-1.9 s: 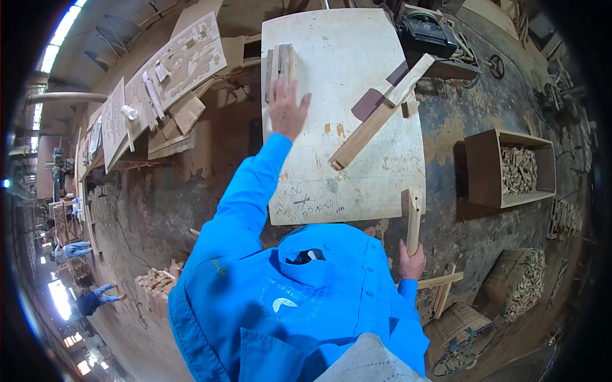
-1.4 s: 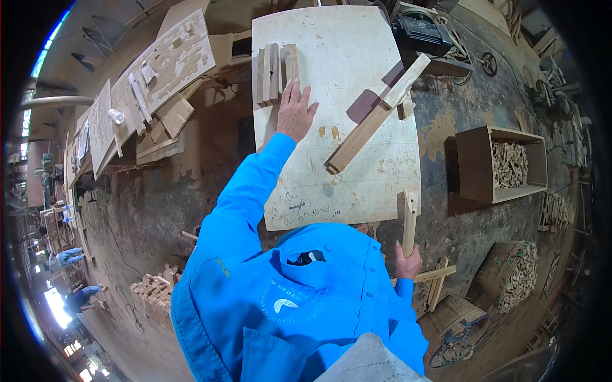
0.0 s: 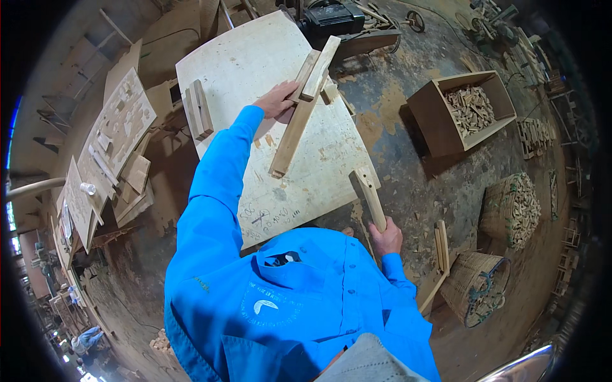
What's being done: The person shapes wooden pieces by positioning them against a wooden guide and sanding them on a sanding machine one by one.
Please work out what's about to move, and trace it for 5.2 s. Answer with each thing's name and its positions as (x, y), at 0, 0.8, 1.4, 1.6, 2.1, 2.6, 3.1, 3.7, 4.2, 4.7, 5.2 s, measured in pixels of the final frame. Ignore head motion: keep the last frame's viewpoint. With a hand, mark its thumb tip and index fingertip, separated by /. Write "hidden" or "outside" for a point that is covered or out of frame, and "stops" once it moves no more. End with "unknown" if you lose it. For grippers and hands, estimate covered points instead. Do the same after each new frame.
short wooden workpiece: (304, 74) (302, 65) (294, 47) (288, 37) (281, 36) (274, 34) (289, 41) (295, 65) (295, 58) (303, 63) (303, 63)
white sliding table with wooden guide and handle: (277, 129) (280, 125) (268, 102) (264, 89) (263, 87) (275, 106) (280, 110) (275, 123) (275, 117) stops
left hand: (293, 104)/(299, 83) (314, 89)/(297, 78) (305, 67)/(292, 60) (298, 55)/(285, 50) (263, 49)/(257, 42) (282, 49)/(267, 43) (299, 60)/(282, 55) (287, 82)/(279, 80) (281, 76)/(276, 68) (298, 81)/(288, 79) (296, 76)/(291, 74)
right hand: (370, 223)/(380, 219) (361, 225)/(370, 220) (357, 199)/(367, 199) (352, 184)/(362, 184) (329, 165)/(342, 162) (339, 181)/(348, 177) (352, 195)/(361, 193) (360, 211)/(370, 206) (362, 210)/(373, 210) (367, 214)/(377, 213) (365, 218)/(375, 217)

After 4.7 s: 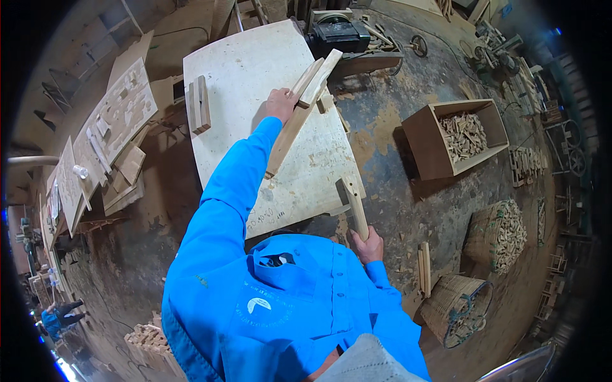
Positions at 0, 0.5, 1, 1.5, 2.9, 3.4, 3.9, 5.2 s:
short wooden workpiece: (306, 78) (306, 77) (306, 68) (302, 52) (298, 44) (295, 37) (301, 47) (303, 68)
white sliding table with wooden guide and handle: (273, 129) (273, 128) (272, 122) (265, 102) (263, 93) (261, 85) (265, 97) (272, 126)
left hand: (299, 95)/(290, 92) (298, 90)/(293, 88) (300, 80)/(294, 78) (296, 60)/(291, 58) (295, 52)/(291, 50) (291, 44)/(288, 43) (298, 54)/(293, 53) (296, 78)/(293, 77)
right hand: (353, 232)/(363, 232) (351, 236)/(361, 236) (347, 232)/(357, 233) (343, 209)/(354, 209) (341, 190)/(353, 194) (338, 179)/(350, 184) (344, 194)/(356, 198) (344, 232)/(355, 234)

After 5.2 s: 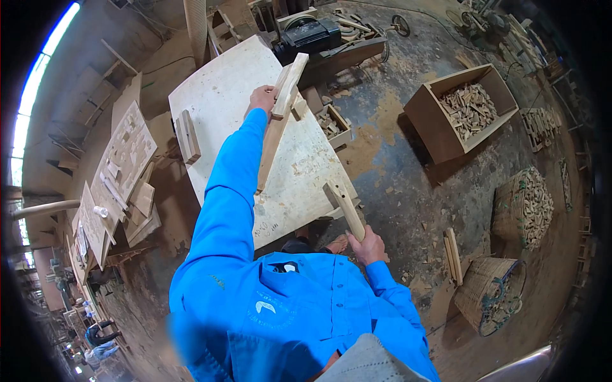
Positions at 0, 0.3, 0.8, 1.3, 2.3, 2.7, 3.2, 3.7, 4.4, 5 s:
short wooden workpiece: (282, 78) (279, 75) (277, 60) (270, 51) (282, 68) (284, 75) (285, 69) (279, 58) (276, 51) (282, 62)
white sliding table with wooden guide and handle: (260, 141) (262, 136) (254, 119) (245, 105) (256, 131) (259, 139) (259, 135) (252, 120) (250, 108) (257, 128)
left hand: (277, 89)/(275, 88) (274, 84)/(272, 84) (272, 68)/(269, 70) (267, 55)/(264, 58) (275, 75)/(271, 70) (279, 83)/(276, 86) (280, 76)/(278, 78) (276, 64)/(273, 67) (273, 53)/(271, 55) (280, 66)/(278, 63)
right hand: (348, 233)/(362, 234) (344, 230)/(358, 231) (342, 210)/(354, 209) (334, 187)/(348, 188) (347, 219)/(360, 216) (350, 227)/(363, 227) (349, 227)/(363, 228) (343, 209)/(357, 211) (337, 190)/(352, 193) (350, 215)/(363, 216)

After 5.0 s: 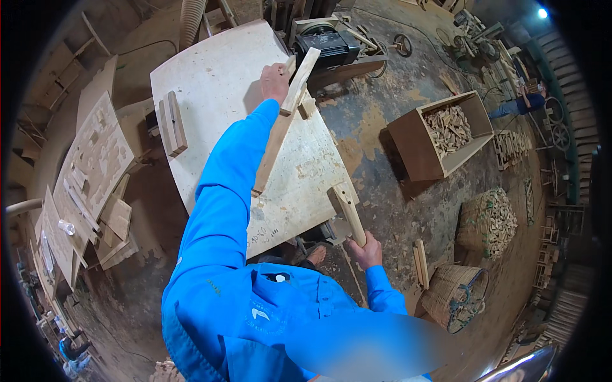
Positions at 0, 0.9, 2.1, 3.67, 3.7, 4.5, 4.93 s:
short wooden workpiece: (290, 67) (293, 76) (283, 51) (302, 70) (306, 73) (358, 224) (338, 217)
white sliding table with wooden guide and handle: (252, 138) (256, 150) (245, 115) (260, 162) (262, 163) (282, 176) (282, 176)
left hand: (286, 72)/(284, 67) (288, 79)/(285, 80) (281, 50)/(278, 53) (296, 77)/(288, 67) (299, 80)/(294, 70) (355, 227)/(360, 217) (336, 219)/(338, 209)
right hand: (349, 239)/(359, 238) (349, 256)/(360, 255) (340, 221)/(352, 222) (352, 259)/(362, 255) (352, 259)/(362, 254) (380, 226)/(370, 224) (381, 218)/(375, 216)

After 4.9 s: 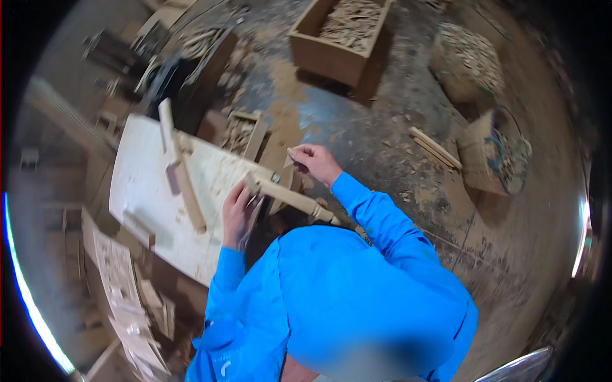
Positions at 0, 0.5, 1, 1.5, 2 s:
short wooden workpiece: (251, 183) (251, 182) (258, 170) (290, 178) hidden
small triangular wood offcut: (291, 158) (345, 178) hidden hidden hidden
left hand: (246, 187)/(250, 176) (245, 187)/(248, 177) (253, 173)/(255, 164) (287, 187)/(285, 168) (283, 200)/(281, 183)
right hand: (295, 151)/(292, 153) (346, 173)/(347, 175) (483, 183)/(481, 184) (332, 176)/(331, 163) (336, 119)/(330, 119)

